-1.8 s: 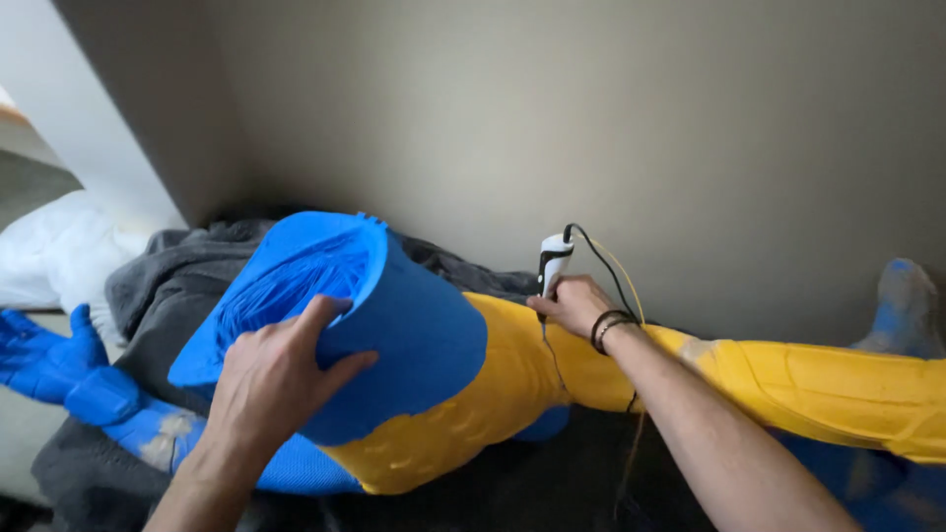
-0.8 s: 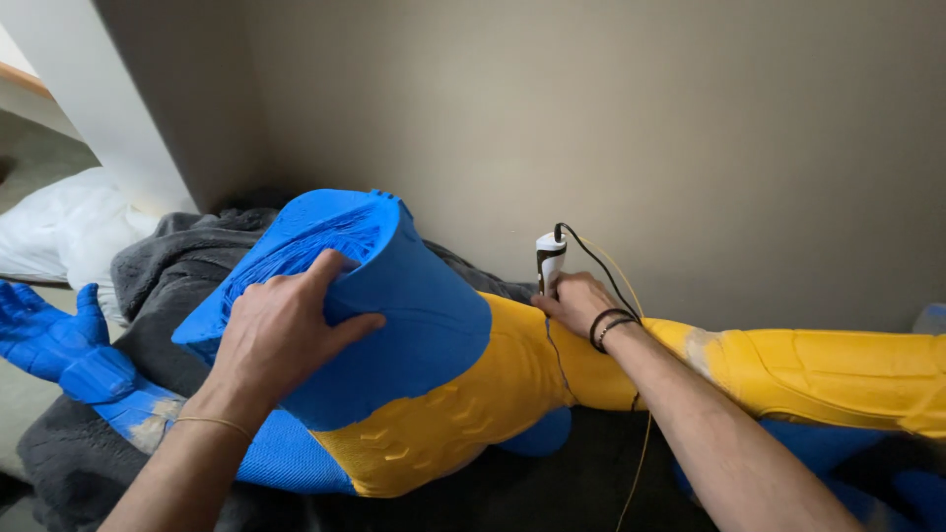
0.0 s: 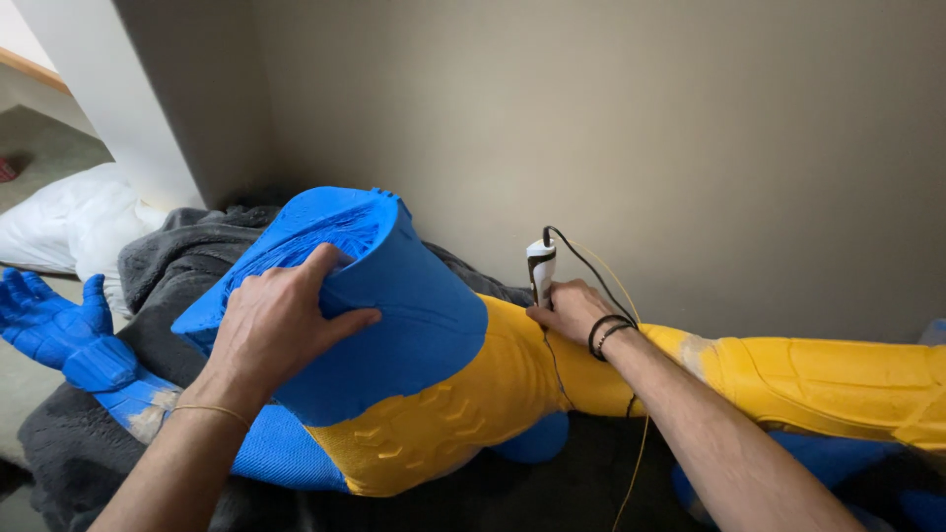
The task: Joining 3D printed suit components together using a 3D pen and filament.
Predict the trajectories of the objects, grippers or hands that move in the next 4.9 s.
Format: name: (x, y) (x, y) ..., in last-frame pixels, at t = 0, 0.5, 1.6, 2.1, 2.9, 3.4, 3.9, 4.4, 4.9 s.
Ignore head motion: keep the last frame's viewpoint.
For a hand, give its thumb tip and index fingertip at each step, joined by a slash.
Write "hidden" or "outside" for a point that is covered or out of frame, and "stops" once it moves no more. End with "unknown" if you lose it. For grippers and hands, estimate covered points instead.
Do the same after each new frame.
white and black 3D pen: (541, 272) (547, 269) (533, 286) (542, 278) (533, 292) (539, 279) (546, 277) (545, 282) (552, 271)
left hand: (375, 318)/(340, 263) (378, 317)/(339, 267) (381, 313)/(339, 264) (380, 318)/(337, 270) (378, 319)/(334, 273) (377, 321)/(336, 272) (379, 326)/(336, 282) stops
right hand: (530, 313)/(550, 312) (533, 304)/(555, 310) (529, 326)/(550, 325) (533, 313)/(557, 319) (530, 333)/(553, 331) (530, 317)/(554, 320) (536, 311)/(557, 314) (534, 322)/(559, 325) (537, 309)/(559, 310)

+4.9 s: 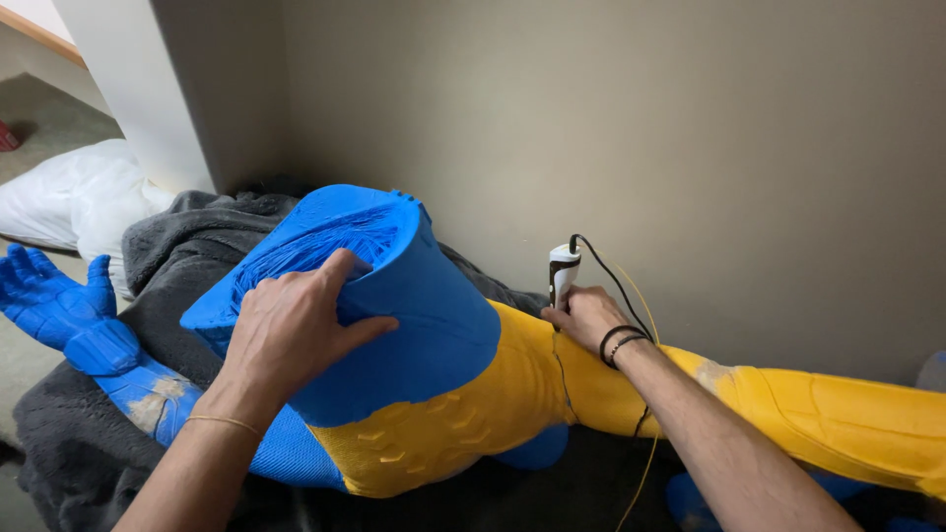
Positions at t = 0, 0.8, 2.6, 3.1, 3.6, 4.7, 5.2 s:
white and black 3D pen: (562, 276) (571, 273) (649, 325) (663, 351) (654, 349) (599, 313) (583, 284)
blue and yellow 3D printed suit torso with arms: (418, 362) (411, 362) hidden hidden (484, 452) (462, 388) (454, 362)
right hand: (544, 313)/(566, 316) (546, 308)/(566, 309) (606, 348)/(622, 364) (618, 369)/(629, 383) (614, 369)/(624, 375) (576, 349)/(597, 355) (566, 321)/(591, 329)

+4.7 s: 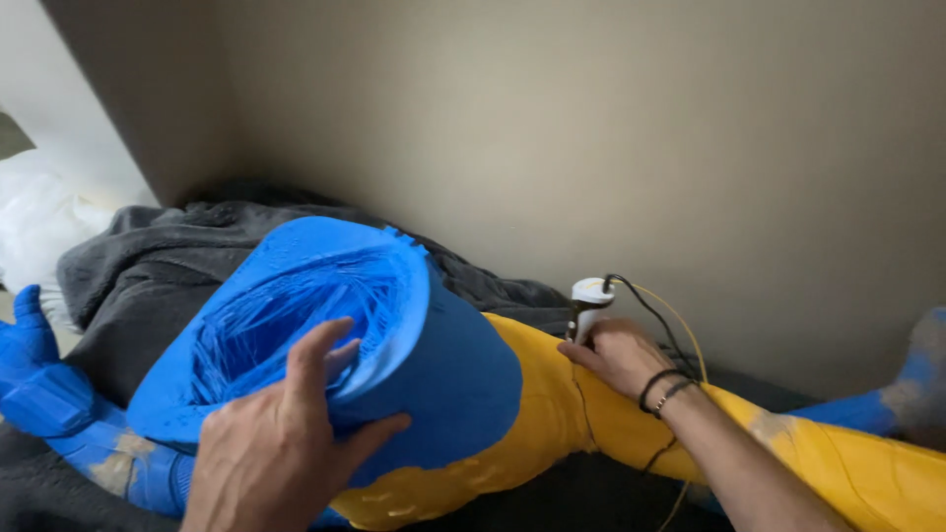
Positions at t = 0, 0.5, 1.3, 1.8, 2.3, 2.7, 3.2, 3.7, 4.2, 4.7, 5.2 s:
white and black 3D pen: (587, 309) (570, 278) (558, 277) (557, 279) (563, 267) (567, 267) (561, 270) (558, 284) (560, 273) (554, 273) (563, 291)
blue and yellow 3D printed suit torso with arms: (429, 411) (421, 380) (420, 364) (414, 368) (410, 370) (411, 368) (410, 368) (411, 365) (404, 372) (412, 355) (411, 357)
left hand: (400, 422)/(338, 316) (393, 356)/(328, 251) (394, 337)/(332, 231) (399, 338)/(333, 229) (396, 337)/(334, 235) (397, 338)/(335, 235) (395, 336)/(333, 231) (396, 324)/(344, 234) (376, 290)/(309, 228) (390, 280)/(325, 216) (388, 277)/(327, 209)
right hand: (563, 349)/(586, 352) (552, 318)/(579, 325) (547, 319)/(570, 319) (545, 322)/(567, 319) (546, 309)/(572, 315) (547, 304)/(570, 313) (545, 310)/(572, 313) (547, 327)/(575, 325) (558, 325)/(589, 318) (555, 318)/(583, 309) (565, 333)/(578, 316)

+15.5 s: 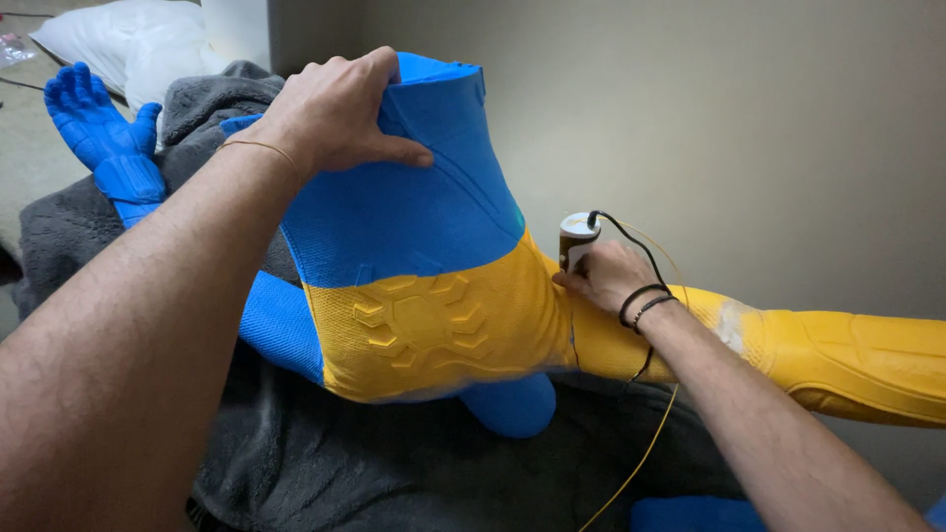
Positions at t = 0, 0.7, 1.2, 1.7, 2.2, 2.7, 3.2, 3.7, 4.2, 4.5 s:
white and black 3D pen: (576, 244) (578, 239) (593, 227) (592, 231) (598, 226) (589, 240) (582, 265) (604, 265) (620, 268) (623, 267)
right hand: (557, 280)/(574, 280) (560, 285)/(583, 288) (569, 265)/(591, 272) (569, 274)/(590, 278) (574, 263)/(600, 269) (571, 280)/(593, 285) (569, 297)/(584, 289) (579, 301)/(597, 302) (585, 306)/(606, 309) (584, 300)/(610, 306)

